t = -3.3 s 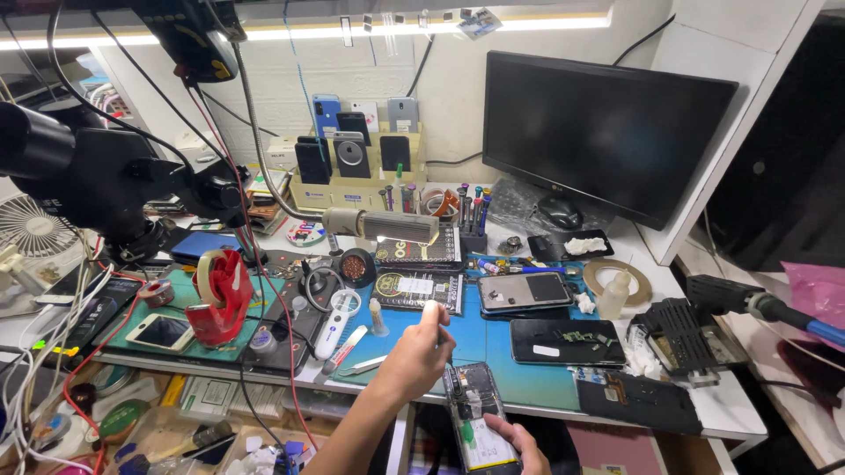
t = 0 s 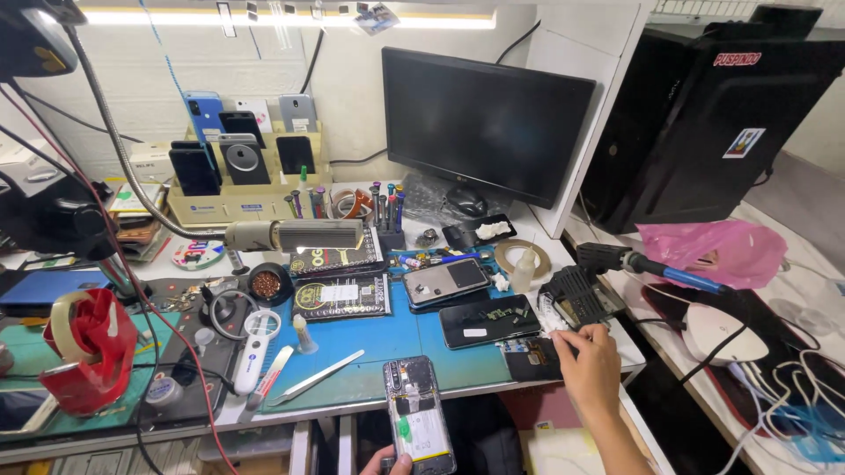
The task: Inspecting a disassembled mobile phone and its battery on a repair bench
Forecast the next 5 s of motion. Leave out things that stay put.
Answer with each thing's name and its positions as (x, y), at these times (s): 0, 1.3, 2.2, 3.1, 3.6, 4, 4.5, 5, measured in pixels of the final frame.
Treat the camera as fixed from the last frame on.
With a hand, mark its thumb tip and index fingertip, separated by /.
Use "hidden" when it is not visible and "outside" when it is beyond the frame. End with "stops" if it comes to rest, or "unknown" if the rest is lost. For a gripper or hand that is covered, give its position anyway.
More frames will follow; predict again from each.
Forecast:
small black precision screwdriver: hidden hidden (340, 362) (369, 353) (370, 353) (381, 370) (372, 403) (387, 454)
right hand: (555, 339)/(558, 334) (432, 443)/(417, 422) (440, 445)/(423, 426) (441, 445)/(424, 426) (441, 444)/(424, 426) (442, 433)/(424, 437) (442, 432)/(443, 457) (436, 440)/(444, 452)

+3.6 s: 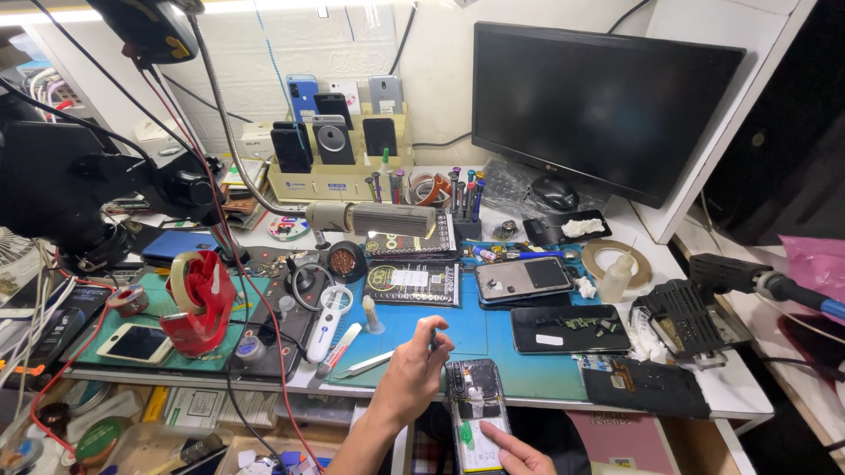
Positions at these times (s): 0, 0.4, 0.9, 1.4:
small black precision screwdriver: (434, 346) (443, 367) (431, 398) (443, 448)
left hand: (448, 348)/(446, 330) (456, 366)/(447, 348) (444, 401)/(429, 371) (468, 446)/(475, 441)
right hand: (501, 450)/(484, 427) (502, 440)/(483, 439) (502, 438)/(501, 464) (495, 446)/(502, 461)

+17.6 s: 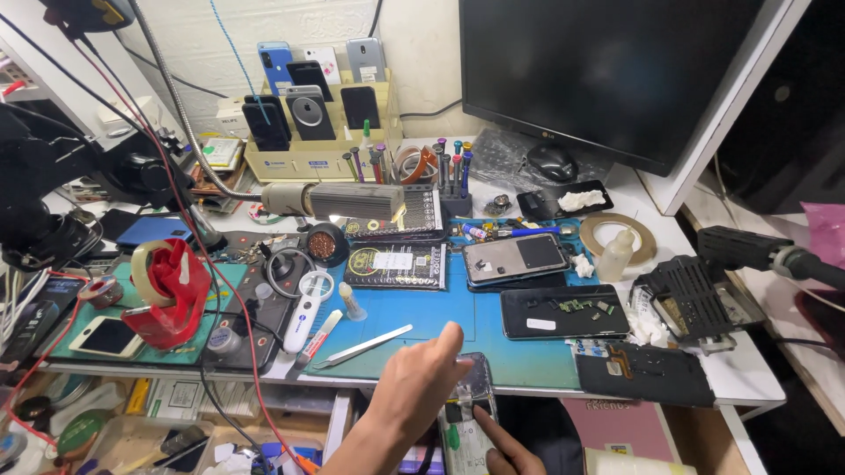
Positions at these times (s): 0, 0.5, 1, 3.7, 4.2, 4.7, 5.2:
small black precision screwdriver: hidden hidden (449, 359) (485, 362) (485, 360) (459, 399) (438, 429)
left hand: (470, 374)/(450, 362) (472, 378)/(456, 358) (459, 372)/(455, 357) (487, 365)/(477, 351) (488, 362)/(481, 343) unknown

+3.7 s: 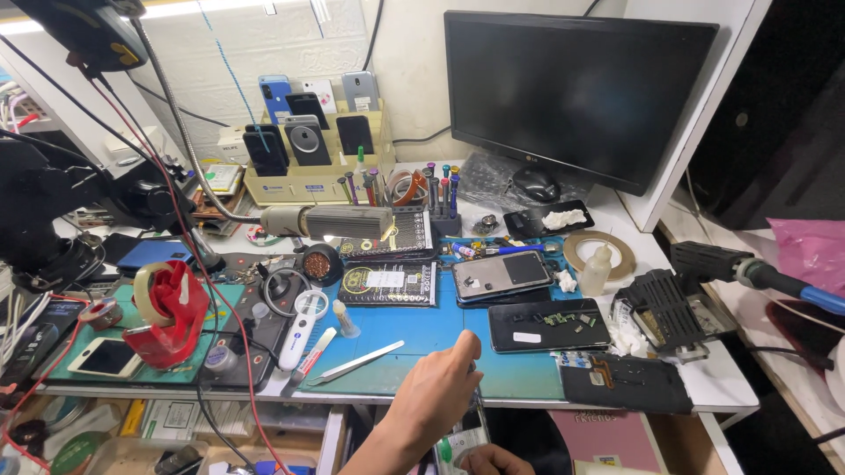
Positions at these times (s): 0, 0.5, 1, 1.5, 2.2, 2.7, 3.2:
opened smartphone with exposed battery: hidden hidden (456, 421) (466, 421) (475, 420) (477, 424) (480, 430)
small black precision screwdriver: (474, 373) (473, 372) (450, 412) (432, 444) (443, 445) (417, 400) (390, 351)

